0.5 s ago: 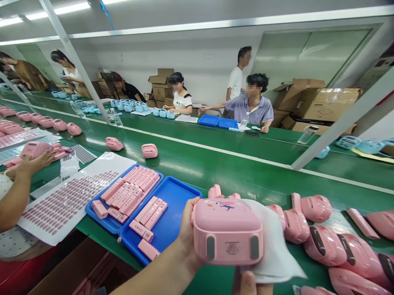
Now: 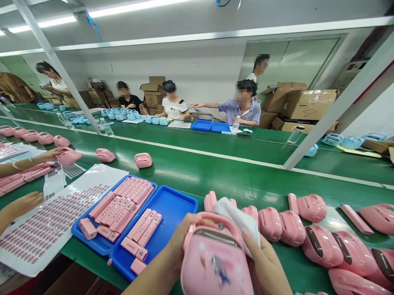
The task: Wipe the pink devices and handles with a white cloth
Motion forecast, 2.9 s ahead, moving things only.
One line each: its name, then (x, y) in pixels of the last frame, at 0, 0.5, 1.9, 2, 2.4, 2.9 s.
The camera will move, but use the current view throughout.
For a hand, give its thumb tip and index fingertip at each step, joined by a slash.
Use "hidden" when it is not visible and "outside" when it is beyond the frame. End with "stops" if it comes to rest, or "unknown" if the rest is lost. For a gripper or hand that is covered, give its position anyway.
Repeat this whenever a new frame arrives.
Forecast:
white cloth: (239, 220) (232, 194) (222, 211) (230, 201) (201, 261) hidden
pink speaker with carry handle: (214, 258) (225, 226) (253, 189) stops
pink stick-shaped microphone: (151, 229) (151, 229) (196, 249) (198, 254) (201, 261) (203, 268)
left hand: (210, 224)/(227, 235) (193, 219)/(196, 210) (188, 223)/(209, 245) (191, 226)/(209, 253) (209, 256)/(209, 246) (198, 233)/(215, 251)
right hand: (239, 230)/(226, 223) (227, 199)/(228, 204) (227, 216)/(223, 208) (232, 213)/(227, 206) (197, 286)/(195, 257) unknown

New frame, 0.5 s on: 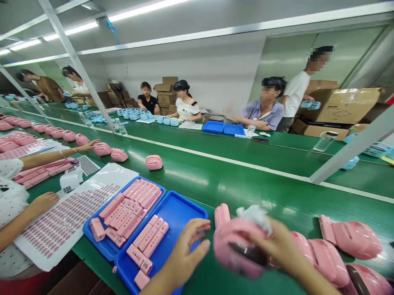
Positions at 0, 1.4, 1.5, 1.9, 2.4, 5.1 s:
white cloth: (255, 218) (242, 240) (253, 229) outside hidden hidden
pink speaker with carry handle: (240, 247) (276, 203) stops
pink stick-shaped microphone: (156, 238) outside outside outside outside (288, 211)
left hand: (206, 243)/(209, 230) (203, 261)/(228, 293) (207, 268)/outside outside/(228, 294) (214, 273)/outside outside
right hand: (248, 225)/(249, 229) (249, 249)/(243, 236) (257, 246)/(248, 233) outside unknown

